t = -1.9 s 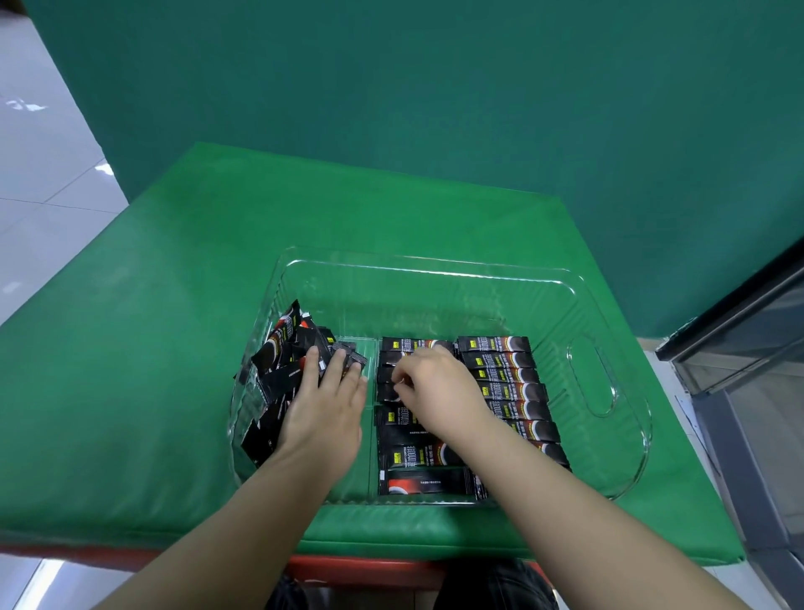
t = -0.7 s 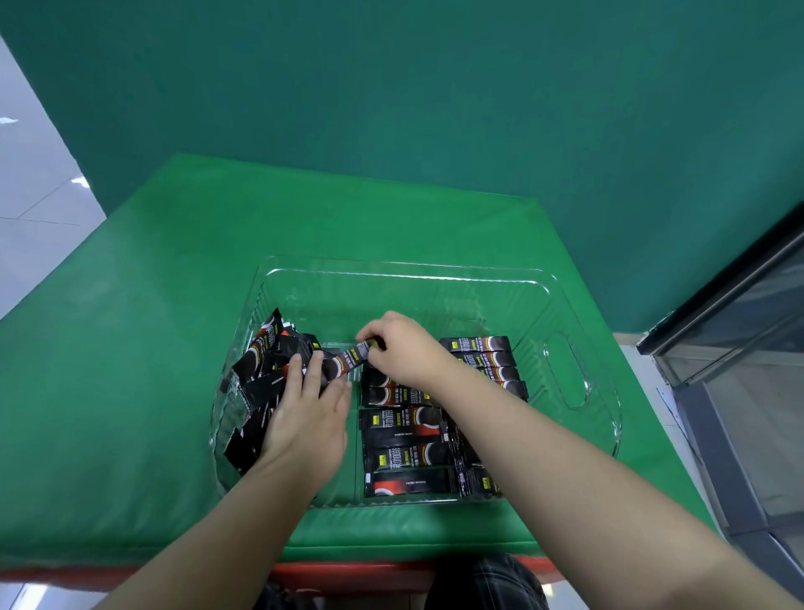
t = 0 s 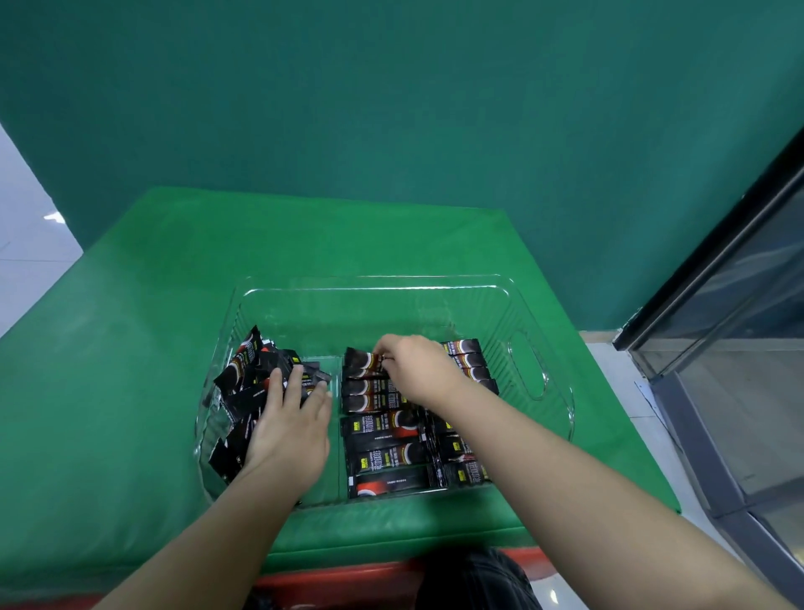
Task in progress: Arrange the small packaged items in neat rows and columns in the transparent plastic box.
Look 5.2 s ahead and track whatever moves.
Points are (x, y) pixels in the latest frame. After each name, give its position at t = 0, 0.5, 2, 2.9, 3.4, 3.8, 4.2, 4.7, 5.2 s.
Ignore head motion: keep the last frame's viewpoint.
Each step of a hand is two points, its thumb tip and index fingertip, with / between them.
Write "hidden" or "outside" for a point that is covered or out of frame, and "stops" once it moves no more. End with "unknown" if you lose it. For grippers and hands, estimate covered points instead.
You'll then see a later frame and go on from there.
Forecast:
black coffee sachet: (374, 363) (377, 407) (365, 419) stops
black coffee sachet: hidden hidden (303, 369) (347, 362) (374, 432) (371, 439) stops
black coffee sachet: hidden hidden hidden hidden hidden hidden hidden (315, 373) (333, 361)
right hand: (390, 355)/(376, 348) (384, 393)/(382, 395) (303, 357)/(300, 347) (366, 338)/(360, 326) (406, 411)/(406, 416) (378, 429)/(376, 413) (374, 430)/(373, 418) (328, 371)/(317, 362) (342, 339)/(334, 332)

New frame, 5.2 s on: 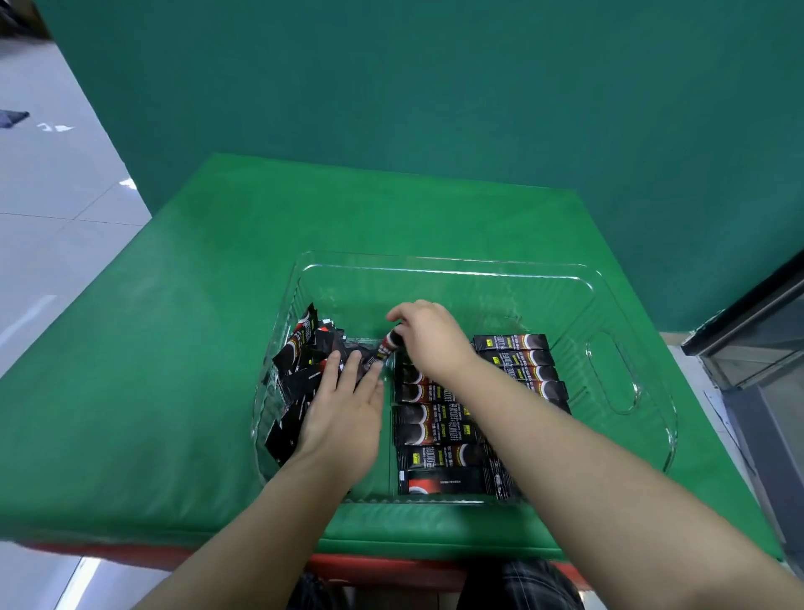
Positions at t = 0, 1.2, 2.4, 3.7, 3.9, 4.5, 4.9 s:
black coffee sachet: (388, 345) (437, 468) (439, 458) stops
black coffee sachet: hidden hidden (351, 355) (418, 346) (434, 368) (430, 353) (431, 340)
black coffee sachet: hidden hidden hidden (420, 344) (436, 370) (433, 351) (432, 337)
left hand: (372, 404)/(385, 361) (383, 422)/(387, 374) (382, 416)/(387, 372) (376, 419)/(384, 376) (365, 418)/(380, 376) (376, 412)/(375, 346) (381, 412)/(375, 347)
right hand: (399, 323)/(391, 314) (433, 470)/(424, 442) (349, 341)/(339, 318) (455, 337)/(447, 334) (480, 363)/(470, 360) (470, 357)/(463, 352) (466, 331)/(460, 332)

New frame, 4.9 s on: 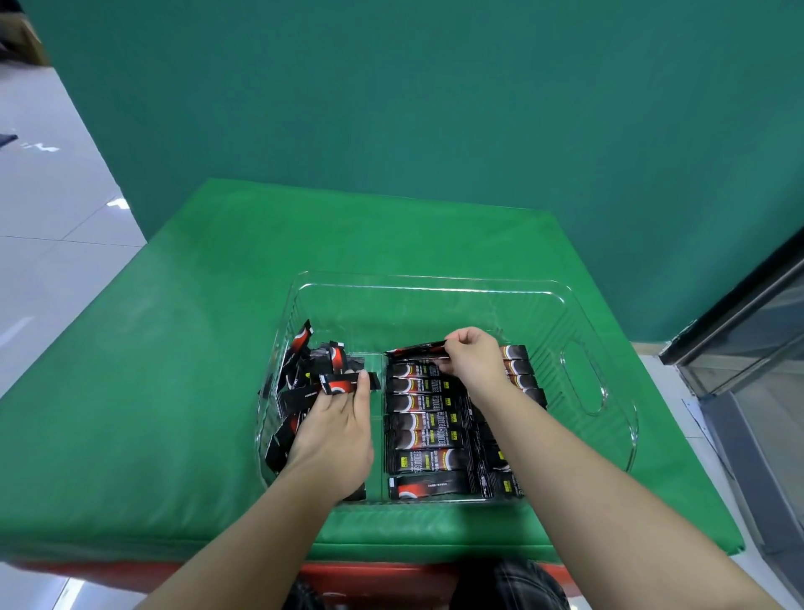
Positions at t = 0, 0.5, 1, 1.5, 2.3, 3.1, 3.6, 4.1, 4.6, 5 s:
black coffee sachet: (418, 352) (425, 379) (443, 426) (433, 454) (427, 458) (432, 486) stops
black coffee sachet: (418, 348) (426, 364) stops
black coffee sachet: (349, 382) (350, 384) (350, 384) (350, 384) (350, 384) (350, 384) (352, 375) (422, 343) (418, 373) (416, 373)
left hand: (373, 421)/(366, 360) (371, 421)/(365, 362) (375, 424)/(367, 363) (372, 424)/(367, 364) (373, 426)/(368, 365) (374, 424)/(368, 365) (376, 425)/(369, 364) (377, 426)/(375, 381) stops
right hand: (451, 344)/(446, 345) (465, 359)/(461, 363) (484, 417)/(479, 412) (472, 413)/(474, 436) (432, 444)/(431, 439) (421, 456)/(417, 445) (382, 378)/(365, 356) (446, 341)/(445, 347) (435, 355)/(434, 349) (437, 359)/(428, 347)

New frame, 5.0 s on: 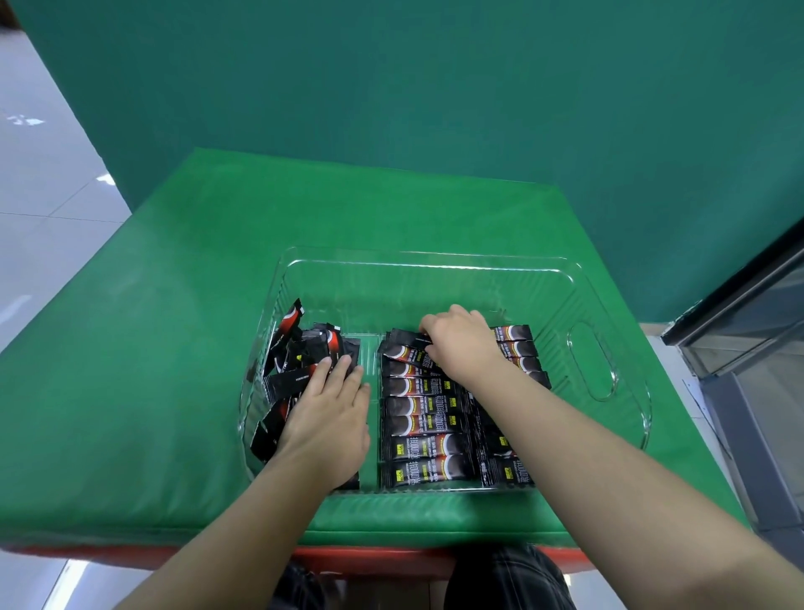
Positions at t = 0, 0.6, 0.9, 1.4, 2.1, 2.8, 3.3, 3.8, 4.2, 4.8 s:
black coffee sachet: (333, 342) (333, 342) (333, 342) (333, 342) (348, 340) (420, 366) (411, 368) stops
right hand: (436, 339)/(427, 327) (407, 350)/(409, 336) (421, 350)/(414, 341) (355, 343)/(344, 314) (359, 316)/(348, 314) (456, 354)/(448, 347) (419, 367)/(414, 353) (409, 362)/(376, 336) (346, 343)/(336, 317) (337, 324)/(334, 325)

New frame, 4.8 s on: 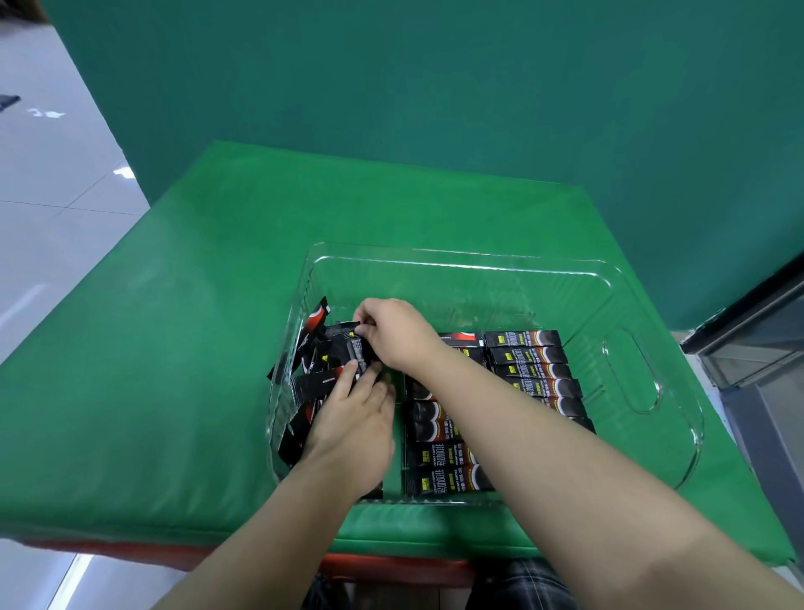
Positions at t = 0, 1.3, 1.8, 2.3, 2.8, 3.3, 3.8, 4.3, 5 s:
black coffee sachet: (356, 350) (459, 358) (464, 389) (454, 397) stops
black coffee sachet: hidden (369, 355) (369, 355) (369, 355) (369, 355) (369, 355) (371, 358) (418, 352) (457, 415)
right hand: (361, 324)/(357, 325) (486, 351)/(487, 363) (504, 384)/(503, 350) (486, 399)/(489, 372) (451, 410)/(441, 387) (400, 359)/(393, 336) (370, 347)/(362, 337) (452, 335)/(445, 335) (485, 407)/(487, 401)

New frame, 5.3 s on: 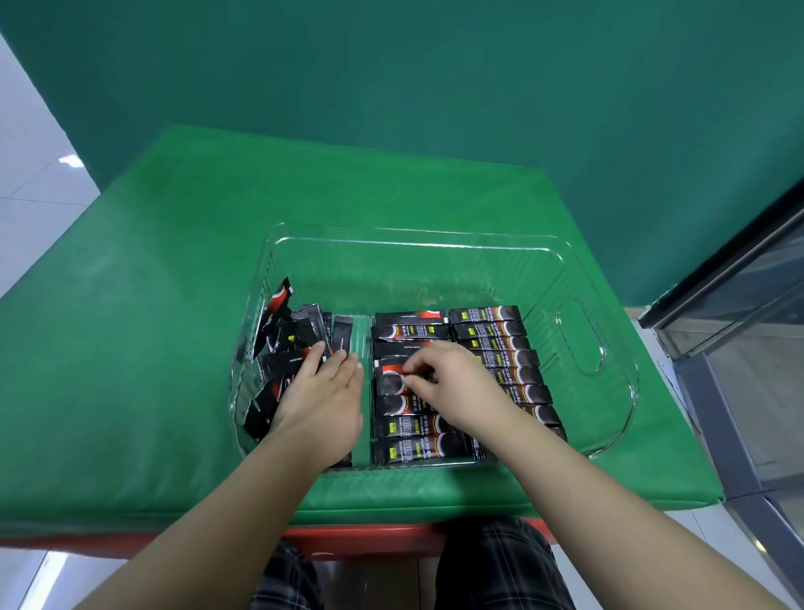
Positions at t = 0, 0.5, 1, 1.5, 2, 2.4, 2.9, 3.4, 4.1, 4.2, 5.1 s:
black coffee sachet: (318, 326) (316, 326) (366, 299) (411, 407) (413, 423) stops
black coffee sachet: (342, 336) (342, 336) (342, 336) (342, 336) (342, 336) (335, 338) (369, 304) (418, 436) (418, 444) (417, 444) (423, 450)
left hand: (363, 392)/(365, 349) (362, 394)/(358, 353) (360, 390)/(364, 347) (359, 391)/(364, 349) (363, 392)/(365, 349) (362, 393)/(360, 350) (361, 391)/(362, 347) (362, 392)/(364, 349) (379, 408)/(364, 351) (380, 410)/(364, 351) (366, 393)/(363, 351)
right hand: (404, 375)/(403, 366) (327, 334)/(324, 318) (365, 304)/(371, 279) (432, 396)/(434, 396) (372, 339)/(368, 332) (344, 333)/(343, 325) (370, 292)/(374, 282) (439, 421)/(445, 420) (431, 434)/(428, 423) (431, 439)/(429, 427) (406, 376)/(405, 380)

